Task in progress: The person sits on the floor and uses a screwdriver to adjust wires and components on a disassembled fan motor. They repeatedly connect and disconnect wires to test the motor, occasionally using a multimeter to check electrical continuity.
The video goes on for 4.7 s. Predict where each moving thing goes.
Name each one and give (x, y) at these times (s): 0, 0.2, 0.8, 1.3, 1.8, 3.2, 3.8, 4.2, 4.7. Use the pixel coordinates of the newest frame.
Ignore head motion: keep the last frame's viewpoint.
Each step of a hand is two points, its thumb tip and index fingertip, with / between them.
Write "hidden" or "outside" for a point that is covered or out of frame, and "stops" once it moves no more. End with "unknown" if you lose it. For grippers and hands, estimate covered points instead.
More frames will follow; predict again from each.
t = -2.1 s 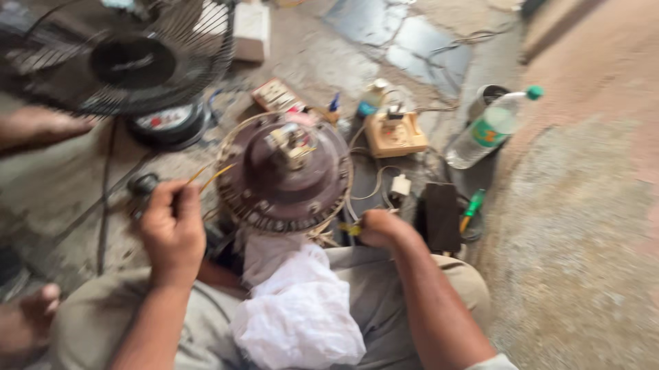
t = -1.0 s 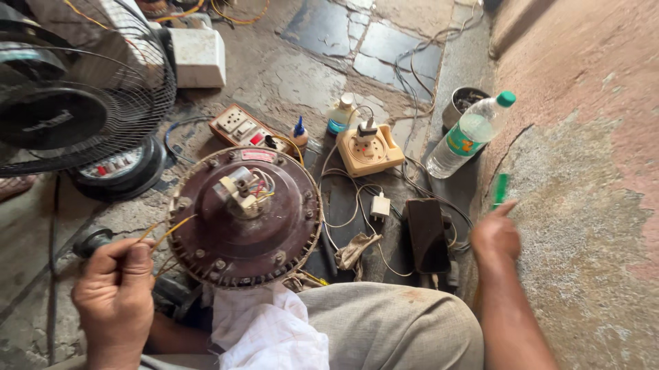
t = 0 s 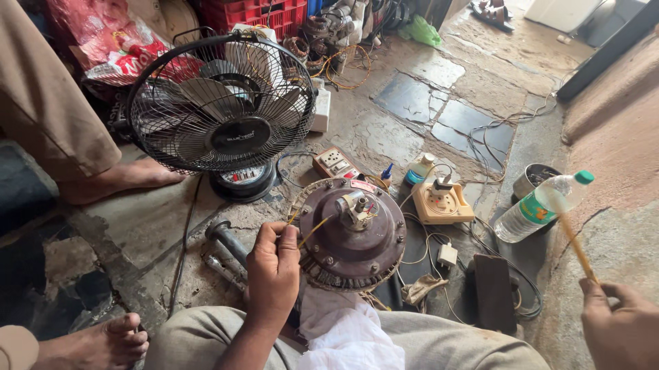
long yellow screwdriver with green handle: (579, 254) (584, 248) (428, 264) (429, 264) (410, 253) (400, 282) (404, 279) stops
test lead with yellow wires: (300, 232) (309, 224) (371, 254) (357, 255) (348, 263) (312, 213) stops
left hand: (292, 230)/(292, 240) (310, 234)/(311, 244) (362, 264)/(364, 262) (346, 261)/(355, 262) (345, 273)/(348, 276) (307, 213)/(304, 217) stops
right hand: (590, 285)/(605, 293) (545, 273)/(538, 281) (383, 282)/(376, 278) (375, 287)/(369, 284) (352, 284)/(346, 280) (417, 332)/(421, 311) (425, 330)/(427, 303) (421, 326)/(424, 298) (430, 327)/(431, 301)

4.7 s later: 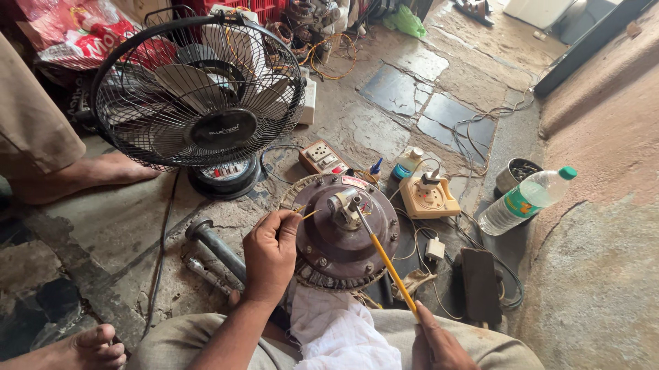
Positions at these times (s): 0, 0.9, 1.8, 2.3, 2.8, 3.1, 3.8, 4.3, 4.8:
maroon ceiling fan motor: (344, 226) (344, 226) (346, 226) (405, 233) (408, 243) (405, 244) (407, 246) (408, 246) (414, 247)
long yellow screwdriver with green handle: (394, 275) (394, 278) (374, 234) (433, 249) (441, 257) stops
test lead with yellow wires: (304, 214) (308, 216) (320, 225) (388, 240) (398, 244) (395, 243) (405, 250) (409, 252) (412, 254)
left hand: (298, 214)/(293, 217) (300, 216)/(295, 219) (313, 226)/(308, 229) (380, 242)/(372, 243) (393, 245)/(385, 244) (390, 245)/(382, 244) (404, 259)/(396, 254) (410, 260)/(399, 257) (413, 261)/(400, 261)
right hand: (421, 328)/(421, 301) (412, 329)/(413, 298) (377, 232)/(371, 249) (439, 251)/(426, 267) (448, 260)/(438, 280) (444, 262)/(435, 281) stops

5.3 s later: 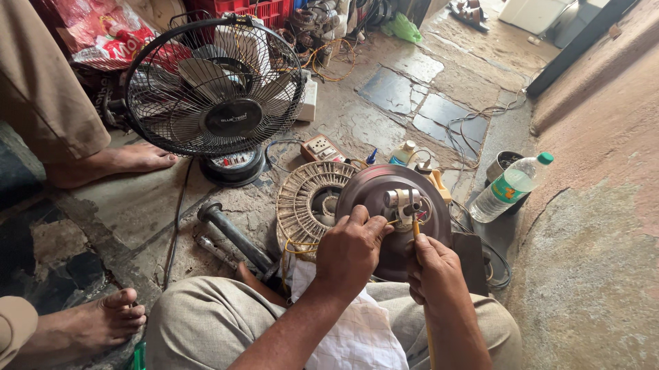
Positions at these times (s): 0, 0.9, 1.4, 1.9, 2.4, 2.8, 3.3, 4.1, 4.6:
maroon ceiling fan motor: (393, 220) (390, 223) (385, 224) (382, 222) (383, 222) (371, 216) (333, 207) (337, 201) (337, 201)
long yellow screwdriver with green handle: (416, 231) (411, 234) (406, 234) (405, 234) (405, 233) (388, 220) (351, 205) (360, 265) hidden
test lead with yellow wires: (391, 222) (385, 223) (380, 226) (380, 225) (376, 223) (284, 175) (267, 170) (274, 155) (261, 159)
left hand: (393, 229)/(382, 229) (386, 229)/(375, 229) (381, 231)/(370, 230) (380, 230)/(368, 231) (373, 229)/(361, 231) (283, 177)/(290, 187) (266, 171)/(279, 180) (273, 157)/(283, 168) (263, 163)/(274, 172)
right hand: (420, 237)/(410, 252) (414, 239)/(403, 255) (409, 241)/(399, 256) (408, 240)/(399, 256) (408, 239)/(398, 255) (391, 233)/(383, 247) (355, 224)/(347, 240) (357, 285)/(355, 291) (432, 219)/(436, 212)

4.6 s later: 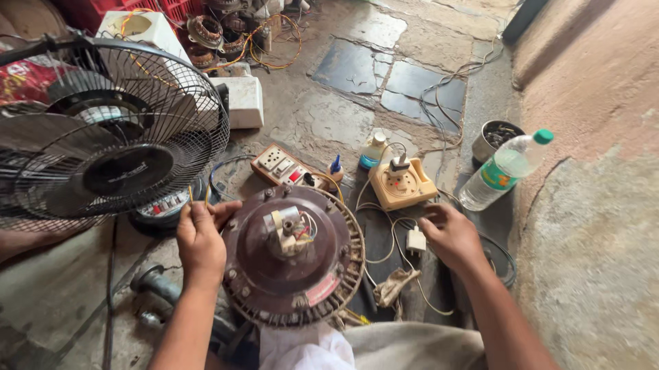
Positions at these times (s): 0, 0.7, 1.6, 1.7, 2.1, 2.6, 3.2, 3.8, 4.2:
test lead with yellow wires: (198, 196) (202, 205) (193, 215) (190, 225) (372, 232) stops
small yellow tester screwdriver: (358, 318) (358, 318) (358, 318) (352, 317) (343, 312) (323, 301) (316, 291) (308, 282) (307, 288)
left hand: (197, 204)/(216, 211) (200, 208)/(221, 214) (194, 226)/(196, 232) (193, 234)/(192, 238) (244, 237)/(212, 197) (294, 240)/(280, 192) stops
right hand: (419, 223)/(422, 211) (306, 189)/(315, 182) (367, 300)/(366, 299) (363, 297)/(363, 295) (387, 257)/(393, 254) (313, 273)/(312, 252) (308, 269)/(306, 249) (310, 255)/(307, 242) (315, 255)/(314, 245)

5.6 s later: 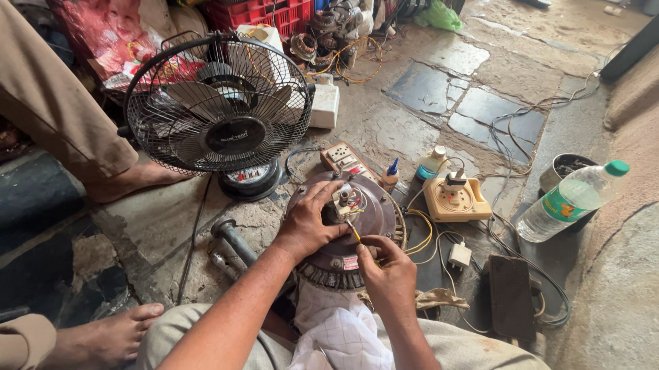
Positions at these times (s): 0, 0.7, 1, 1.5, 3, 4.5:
small yellow tester screwdriver: (356, 235) (363, 243) (356, 232) (357, 233) (377, 213) (375, 213)
left hand: (349, 232)/(342, 182) (347, 228)/(342, 179) (342, 226)/(340, 180) (343, 226)/(341, 180) (333, 226)/(348, 183) (343, 234)/(339, 193)
right hand: (361, 248)/(360, 242) (359, 242)/(360, 235) (361, 242)/(360, 239) (362, 243)/(361, 242) (363, 219)/(362, 207) (358, 213)/(359, 218)

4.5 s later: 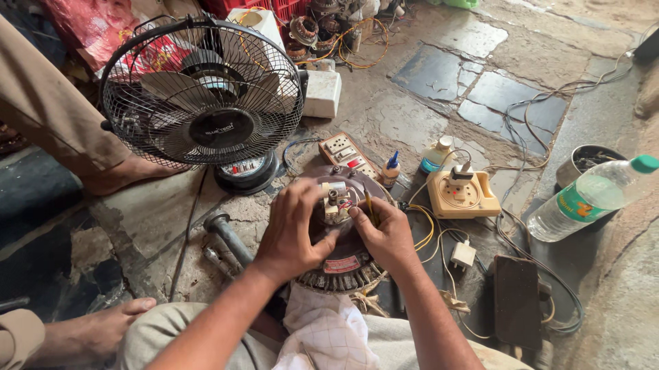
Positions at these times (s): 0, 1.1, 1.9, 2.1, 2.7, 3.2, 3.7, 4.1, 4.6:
small yellow tester screwdriver: (371, 210) (367, 208) (362, 213) (358, 211) (365, 211) (360, 243) (350, 236) (353, 240) (353, 234)
left hand: (334, 233)/(328, 189) (328, 225)/(324, 175) (325, 223)/(325, 178) (326, 223)/(326, 178) (325, 218)/(346, 179) (334, 227)/(356, 199) (336, 224)/(351, 201) stops
right hand: (352, 210)/(354, 215) (351, 212)/(358, 212) (344, 213)/(350, 212) (342, 214)/(349, 215) (352, 216)/(356, 208) (359, 253)/(363, 235) (347, 248)/(352, 232) (353, 236)/(346, 236) (356, 235)/(353, 239)

